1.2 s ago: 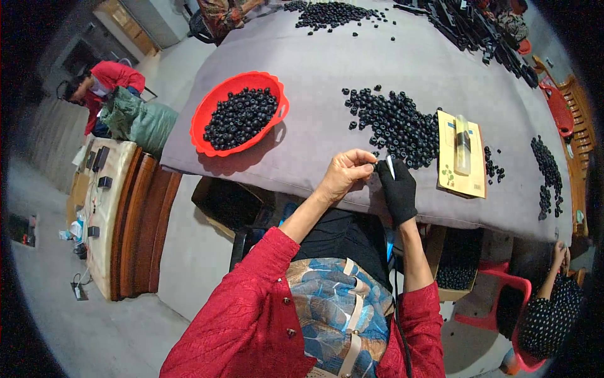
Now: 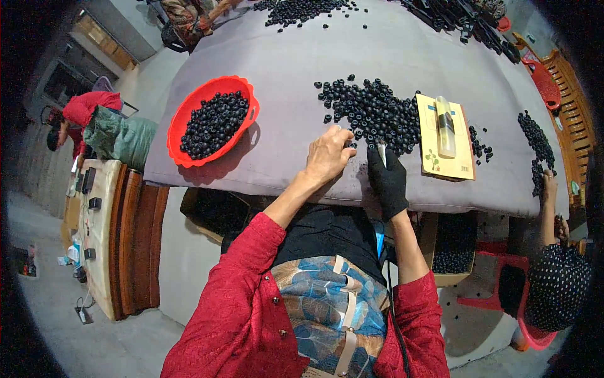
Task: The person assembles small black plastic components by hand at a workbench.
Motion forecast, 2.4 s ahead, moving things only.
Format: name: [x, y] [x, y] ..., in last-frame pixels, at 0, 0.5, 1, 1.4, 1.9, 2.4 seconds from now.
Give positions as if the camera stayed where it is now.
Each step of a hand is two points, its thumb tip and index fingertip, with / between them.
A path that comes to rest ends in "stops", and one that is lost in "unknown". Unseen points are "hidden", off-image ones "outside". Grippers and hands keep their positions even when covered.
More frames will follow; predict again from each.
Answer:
small silver metal tool: [382, 155] [379, 154] [373, 157] [372, 159] [370, 158] [366, 161]
small black plastic component: [353, 145] [361, 154] [358, 157] stops
left hand: [352, 149]/[349, 139] [357, 158]/[359, 149] stops
right hand: [371, 157]/[372, 156] [367, 160]/[366, 154] [360, 164]/[360, 155] [361, 160]/[363, 158] [360, 159]/[362, 157] [354, 167]/[358, 160]

